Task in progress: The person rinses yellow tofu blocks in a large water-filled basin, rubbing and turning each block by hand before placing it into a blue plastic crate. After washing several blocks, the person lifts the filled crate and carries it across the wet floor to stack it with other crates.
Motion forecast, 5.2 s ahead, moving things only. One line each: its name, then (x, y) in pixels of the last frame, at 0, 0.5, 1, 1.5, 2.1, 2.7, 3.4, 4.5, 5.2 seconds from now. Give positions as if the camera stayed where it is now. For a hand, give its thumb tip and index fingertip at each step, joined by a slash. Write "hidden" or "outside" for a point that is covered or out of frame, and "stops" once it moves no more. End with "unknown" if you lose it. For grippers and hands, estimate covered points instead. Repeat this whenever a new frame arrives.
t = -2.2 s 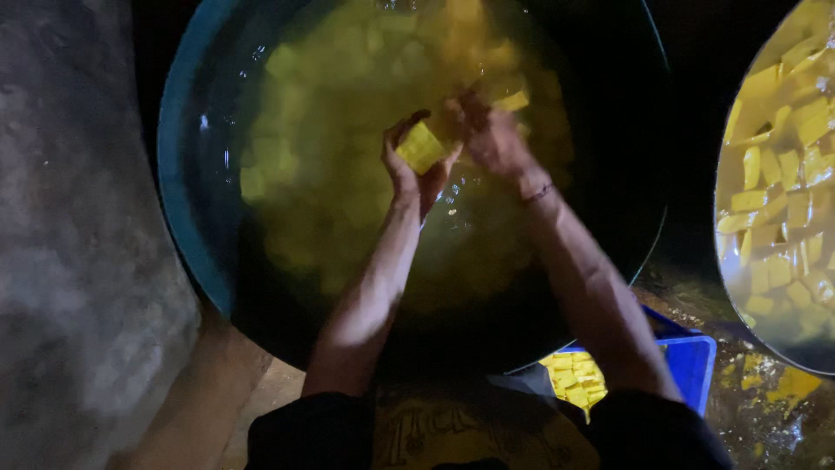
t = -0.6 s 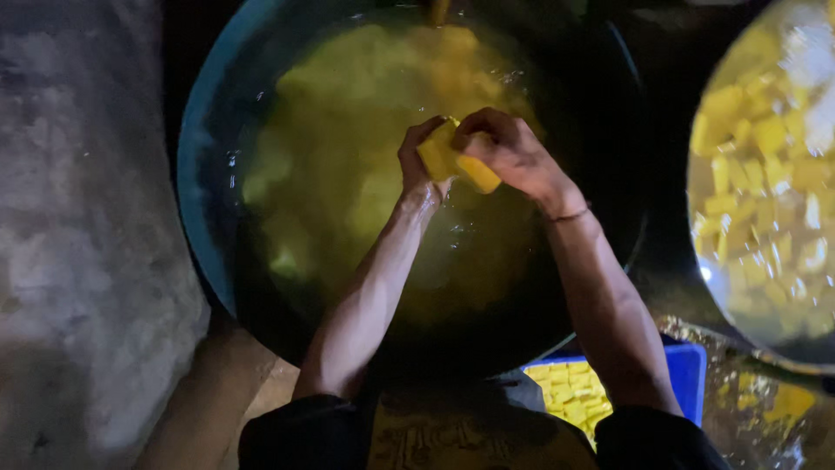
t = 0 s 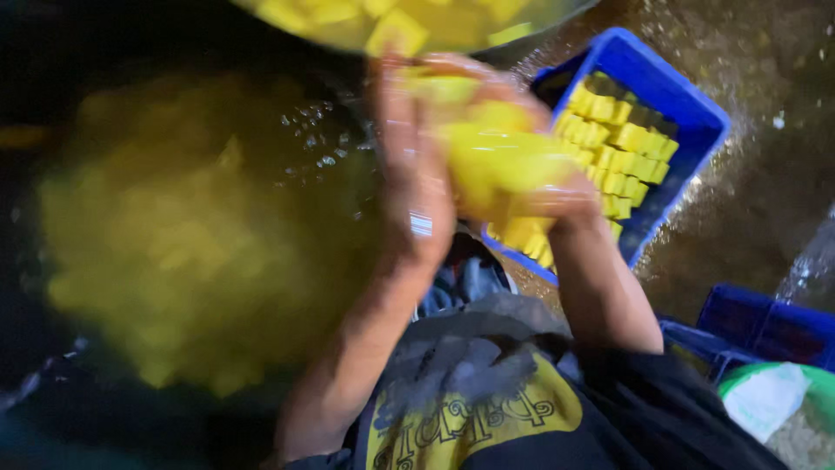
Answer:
handful of yellow tofu blocks: (496, 150) (617, 75) hidden hidden hidden hidden hidden hidden hidden
handful of yellow tofu blocks: hidden hidden hidden hidden hidden hidden (219, 159) hidden (153, 233)
left hand: (421, 115)/(393, 60) (451, 128)/(419, 97) (230, 211)/(179, 196) (325, 179)/(301, 167) (340, 156)/(320, 136) (282, 121)/(294, 112) (170, 166)/(192, 141) unknown
right hand: (532, 203)/(475, 118) (614, 55)/(640, 63) (598, 30)/(653, 42) (303, 132)/(297, 62) (317, 127)/(315, 89) (204, 102)/(198, 75) (207, 153)/(201, 143) (249, 225)/(248, 209) (187, 185)/(178, 179)

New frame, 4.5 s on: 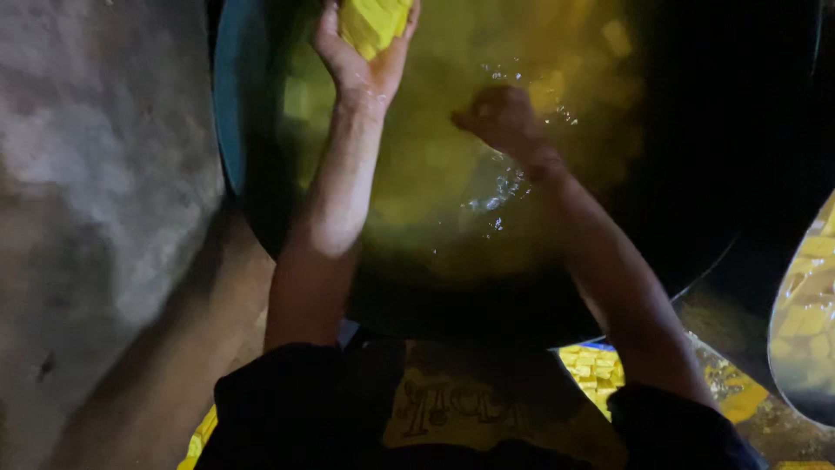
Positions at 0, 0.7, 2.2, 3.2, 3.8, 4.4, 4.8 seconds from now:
handful of yellow tofu blocks: hidden (421, 33) (603, 405) hidden hidden hidden hidden
handful of yellow tofu blocks: hidden hidden hidden hidden hidden (449, 159) (484, 126)
handful of yellow tofu blocks: hidden hidden hidden hidden hidden (555, 129) (587, 155)
right hand: (447, 126)/(460, 117) (503, 80)/(496, 57) (614, 390)/(611, 420) (543, 144)/(570, 110) (528, 147)/(545, 114) (551, 151)/(566, 119) (585, 177)/(601, 132)

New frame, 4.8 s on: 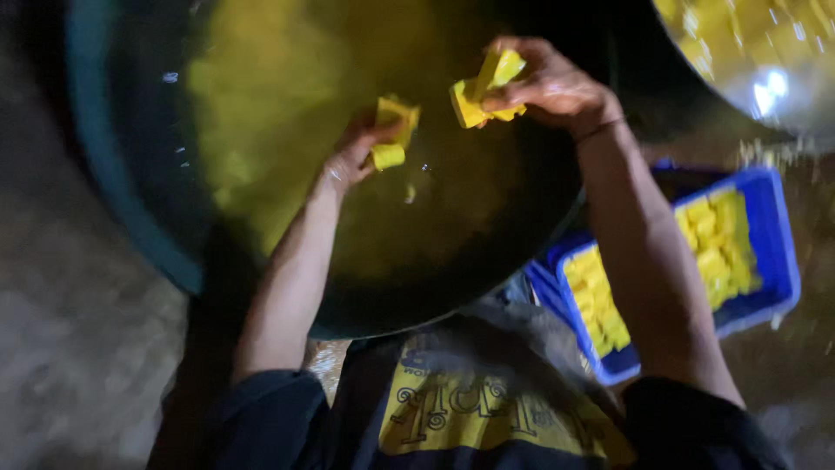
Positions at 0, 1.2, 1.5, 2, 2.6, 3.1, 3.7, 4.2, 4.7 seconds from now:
handful of yellow tofu blocks: (394, 132) (562, 279) hidden hidden hidden hidden hidden hidden hidden
handful of yellow tofu blocks: (487, 89) (575, 325) hidden hidden hidden hidden hidden hidden hidden
handful of yellow tofu blocks: hidden hidden hidden hidden hidden (272, 162) (438, 128) (579, 272) hidden
handful of yellow tofu blocks: hidden hidden hidden hidden hidden (370, 167) (697, 248) (586, 294) hidden
left hand: (412, 124)/(418, 106) (554, 274)/(565, 265) (583, 287)/(592, 274) (337, 168)/(337, 154) (321, 174)/(310, 162) (263, 149)/(247, 138) (437, 141)/(451, 116) (593, 287)/(578, 266) (607, 258)/(620, 241)
right hand: (496, 107)/(485, 63) (571, 323)/(582, 318) (578, 323)/(597, 312) (402, 182)/(386, 150) (363, 194)/(340, 171) (379, 182)/(353, 159) (695, 277)/(688, 227) (574, 297)/(601, 285) (613, 309)/(629, 297)

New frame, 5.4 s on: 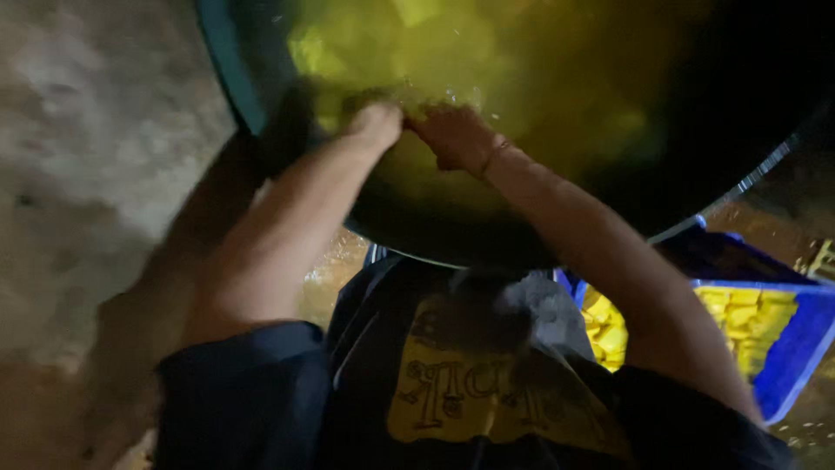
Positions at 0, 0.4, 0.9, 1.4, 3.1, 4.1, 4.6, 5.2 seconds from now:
handful of yellow tofu blocks: hidden hidden hidden (423, 107) (659, 342) hidden hidden hidden
handful of yellow tofu blocks: hidden hidden hidden (474, 123) (633, 354) hidden hidden hidden
left hand: (388, 116)/(381, 119) (398, 136)/(393, 133) (405, 131)/(401, 122) (426, 104)/(424, 88) (663, 350)/(713, 337) (416, 112)/(412, 96) (415, 100)/(409, 87) (440, 119)/(433, 109)
right hand: (439, 159)/(405, 120) (445, 171)/(426, 141) (446, 187)/(430, 169) (488, 144)/(473, 134) (622, 337)/(650, 340) (453, 128)/(452, 116) outside unknown

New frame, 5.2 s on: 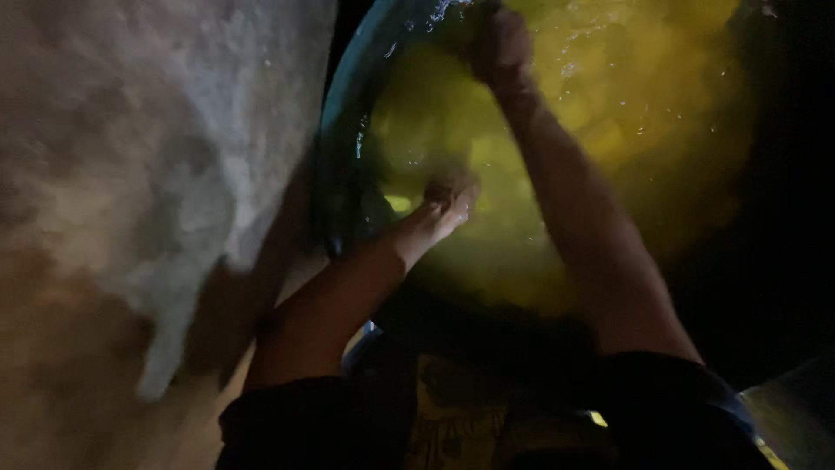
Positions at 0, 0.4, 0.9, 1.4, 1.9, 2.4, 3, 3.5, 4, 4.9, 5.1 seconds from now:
blue plastic crate of tofu: (598, 419) (598, 419) (598, 419) (598, 419) (576, 418) (595, 419) (321, 430) (68, 468) outside outside outside
handful of yellow tofu blocks: hidden (492, 199) (585, 289) (591, 447) hidden hidden hidden hidden hidden hidden hidden
handful of yellow tofu blocks: hidden (467, 37) (705, 353) (575, 445) hidden hidden hidden hidden hidden hidden hidden
left hand: (466, 216)/(462, 204) (475, 219)/(472, 208) (608, 318)/(612, 297) (580, 457)/(596, 432) (563, 433)/(595, 425) (493, 378)/(484, 355) (224, 469)/(216, 453) outside outside outside outside

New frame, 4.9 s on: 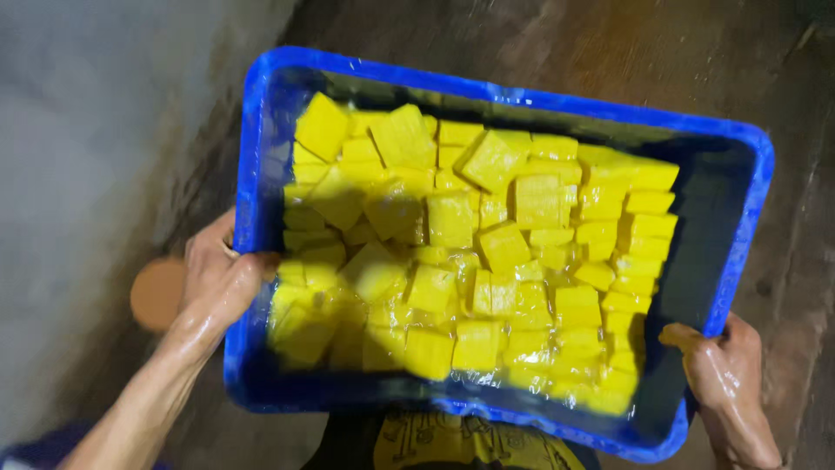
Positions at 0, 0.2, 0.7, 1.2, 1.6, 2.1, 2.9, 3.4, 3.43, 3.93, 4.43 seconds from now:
blue plastic crate of tofu: (485, 258) (546, 18) outside outside outside outside outside outside outside outside outside
left hand: (270, 259)/(277, 237) (327, 12)/outside outside outside outside outside outside outside outside outside outside
right hand: (677, 332)/(681, 329) (698, 113)/(703, 114) outside outside outside outside outside outside outside outside outside

